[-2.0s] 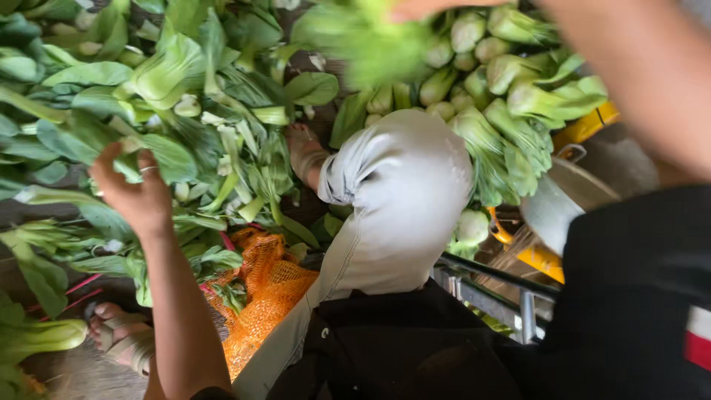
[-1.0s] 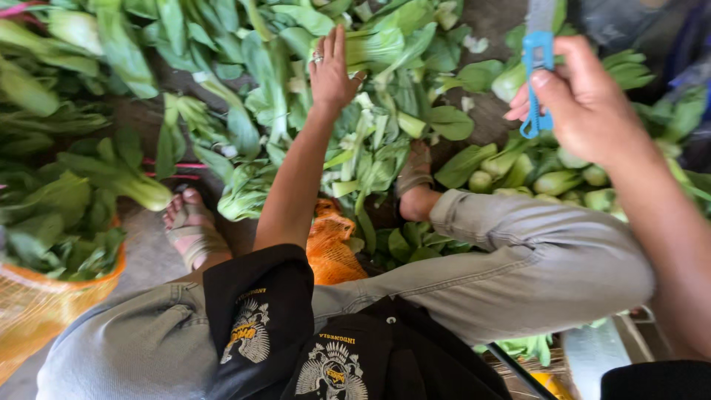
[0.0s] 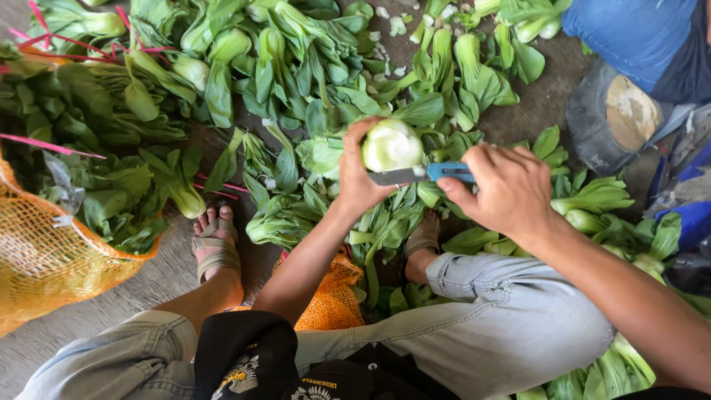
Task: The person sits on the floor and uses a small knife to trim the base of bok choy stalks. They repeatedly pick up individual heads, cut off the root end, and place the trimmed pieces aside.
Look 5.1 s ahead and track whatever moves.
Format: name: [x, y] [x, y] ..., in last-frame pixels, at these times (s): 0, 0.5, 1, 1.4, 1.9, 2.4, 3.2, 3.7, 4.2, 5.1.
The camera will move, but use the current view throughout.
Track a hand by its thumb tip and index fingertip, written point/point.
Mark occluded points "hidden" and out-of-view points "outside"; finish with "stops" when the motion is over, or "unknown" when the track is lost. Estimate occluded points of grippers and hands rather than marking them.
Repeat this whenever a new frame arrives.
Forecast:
blue utility knife: [431, 173] [446, 182] [442, 160] [489, 100] [433, 161] [455, 132] [433, 181] [443, 179] [470, 141] [503, 123]
large bok choy head: [389, 149] [400, 152] [401, 141] [429, 135] [400, 139] [401, 160] [406, 171] [409, 168] [408, 182] [406, 163]
left hand: [414, 174]/[368, 117] [421, 186]/[403, 122] [425, 165]/[375, 118] [439, 183]/[391, 108] [416, 166]/[377, 112] [426, 171]/[385, 134] [411, 202]/[416, 144] [417, 206]/[418, 137] [408, 223]/[424, 159] [402, 181]/[397, 131]
right hand: [445, 176]/[476, 169] [457, 183]/[487, 170] [458, 167]/[475, 160] [446, 146]/[470, 151] [442, 179]/[476, 161] [463, 143]/[495, 145] [445, 194]/[480, 173] [449, 188]/[476, 169] [475, 152]/[500, 153] [475, 141]/[487, 115]

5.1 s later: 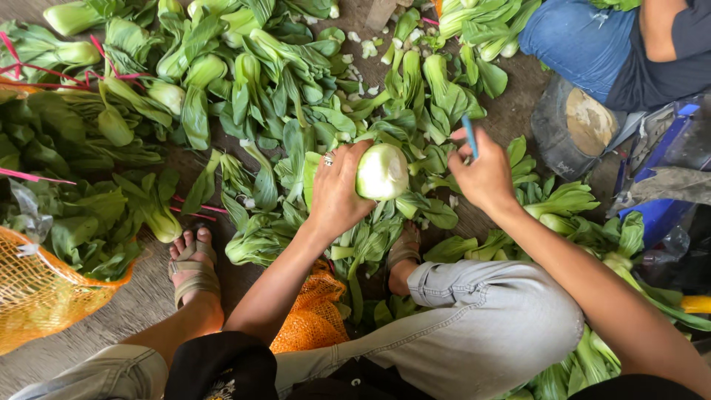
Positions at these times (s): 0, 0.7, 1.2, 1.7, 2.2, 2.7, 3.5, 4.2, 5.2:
blue utility knife: [469, 133] [408, 191] [463, 152] [525, 309] outside [557, 218] [450, 147] [478, 140] [497, 136]
large bok choy head: [375, 173] [381, 179] [395, 186] [501, 350] outside hidden hidden hidden hidden
plump bok choy head: [202, 82] [202, 82] [202, 82] [202, 82] [202, 82] [202, 82] [202, 82] [202, 82] [277, 89]
pale bok choy head: [246, 82] [246, 82] [246, 82] hidden hidden hidden hidden [237, 54] [307, 102]
left hand: [376, 193]/[367, 143] [390, 201]/[369, 154] [399, 212]/[386, 158] [361, 203]/[347, 161] [302, 204]/[300, 201] [302, 210]/[297, 193] [381, 238]/[386, 218] [260, 68]/[221, 51] [309, 136]/[287, 107]
right hand: [444, 151]/[453, 126] [419, 197]/[446, 183] [436, 190]/[445, 147] unknown

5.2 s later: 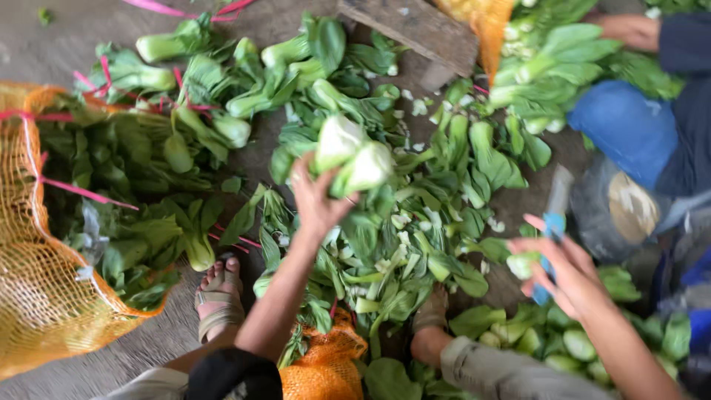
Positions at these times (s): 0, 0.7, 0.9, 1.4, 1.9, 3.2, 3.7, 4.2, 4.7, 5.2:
blue utility knife: [552, 231] [524, 286] [577, 265] [527, 274] [492, 278] [561, 229] [509, 267] [522, 267] [460, 260] [503, 237]
plump bok choy head: [333, 147] [408, 238] [352, 211] [451, 327] [444, 325] [437, 344] [440, 342] [443, 318] [448, 285] [443, 287]
pale bok choy head: [367, 172] [506, 314] [560, 284] [488, 293] [473, 278] [483, 307] [493, 315] [469, 276] [434, 253] [423, 249]
left hand: [355, 195]/[340, 166] [431, 267]/[406, 212] [380, 219]/[339, 174] [436, 368]/[475, 297] [445, 359]/[458, 300] [424, 373]/[457, 325] [430, 380]/[466, 320] [446, 343]/[452, 287] [445, 286]/[447, 260] [458, 305]/[435, 257]
right hand: [538, 248]/[529, 220] [491, 315]/[510, 248] [522, 284]/[570, 234] [470, 299]/[484, 248] [504, 285]/[532, 278] [509, 256]/[534, 210] [482, 330]/[470, 266] [487, 293]/[507, 243] [485, 278]/[484, 256] [520, 257]/[517, 245]

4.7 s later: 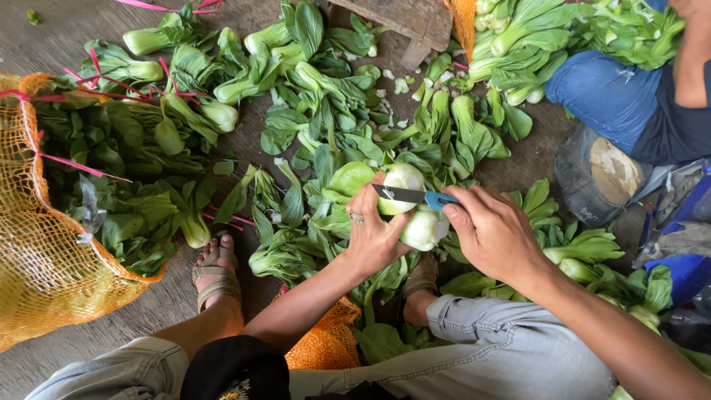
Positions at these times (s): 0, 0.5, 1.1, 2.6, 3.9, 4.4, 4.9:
blue utility knife: [425, 198] [469, 179] [424, 214] [445, 182] hidden outside [534, 209]
plump bok choy head: [420, 227] [415, 227] [397, 198] [378, 197] outside hidden hidden
pale bok choy head: [398, 187] [386, 180] [356, 165] [386, 159] outside hidden hidden
left hand: [420, 231]/[416, 202] [430, 244]/[405, 199] [414, 214]/[375, 176] [392, 218]/[381, 172] [337, 209]/[339, 183] [316, 228]/[317, 210] [336, 245]/[333, 221]
right hand: [448, 210]/[448, 193] [483, 194]/[482, 186] [441, 222]/[450, 205] [426, 239]/[439, 151] outside outside [524, 227]/[526, 216]

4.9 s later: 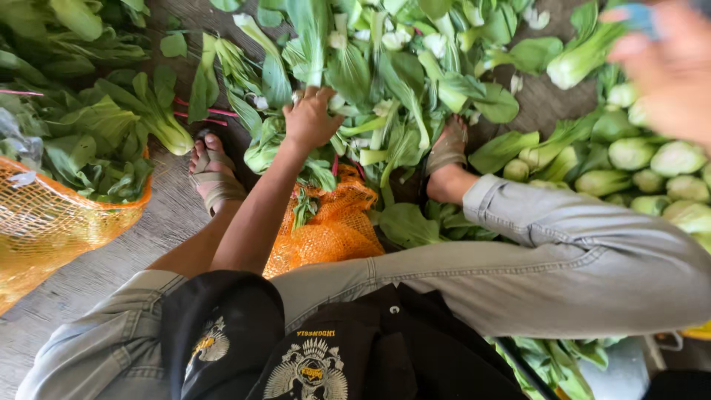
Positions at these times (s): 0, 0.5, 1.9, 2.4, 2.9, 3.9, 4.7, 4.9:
blue utility knife: [633, 17] hidden [432, 42] outside [419, 66] [434, 59] [458, 10] [448, 29]
slender bok choy head: [270, 147] [286, 149] [406, 55] [390, 77] [379, 59] [397, 84] [418, 52] [409, 53]
left hand: [342, 116]/[332, 85] [263, 174]/[256, 159] [352, 72]/[395, 2] [374, 108]/[411, 58] [406, 84]/[351, 50] [407, 106]/[384, 60] [412, 87]/[403, 3] [399, 85]/[391, 2]
right hand: [608, 53]/[613, 31] [574, 40]/[566, 49] [411, 92]/[415, 51] outside [447, 78]/[465, 59] [455, 58]/[490, 34] [420, 88]/[438, 20] [417, 110]/[430, 27]

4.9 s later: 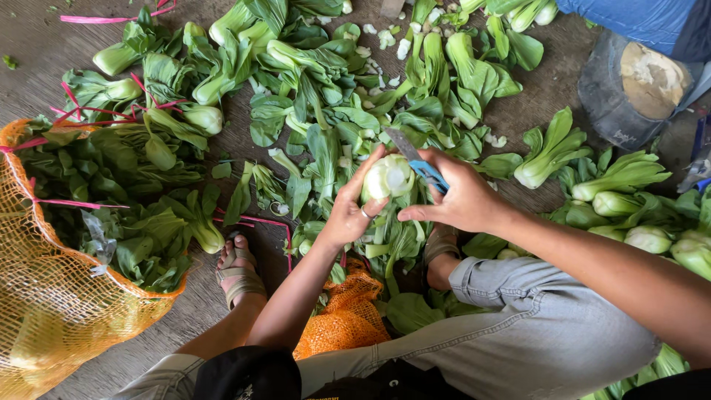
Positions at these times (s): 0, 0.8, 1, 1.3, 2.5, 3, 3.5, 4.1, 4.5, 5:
blue utility knife: [418, 163] [434, 145] [471, 130] [473, 140] [482, 173] [473, 163] [443, 184] [416, 196] [421, 199] [479, 138]
slender bok choy head: [389, 181] [418, 182] [434, 161] [445, 199] hidden hidden hidden hidden hidden hidden
small bok choy head: [314, 254] [314, 254] [314, 254] [314, 254] [319, 264] [328, 245] [374, 189] [383, 194] [391, 202] [401, 214]
left hand: [389, 198]/[379, 148] [432, 216]/[404, 154] [411, 229]/[407, 191] [319, 180]/[301, 162] [323, 238]/[306, 255] [340, 246]/[323, 225] [391, 200]/[368, 175] [408, 204]/[376, 166] [414, 214]/[391, 180] [429, 218]/[407, 175]
right hand: [403, 214]/[406, 162] [413, 193]/[413, 150] [443, 171]/[452, 132] [455, 184]/[450, 160] [491, 186]/[489, 177] [487, 163]/[481, 179] [445, 193]/[453, 174] [415, 207]/[424, 182] [420, 209]/[430, 182] [486, 143]/[479, 146]

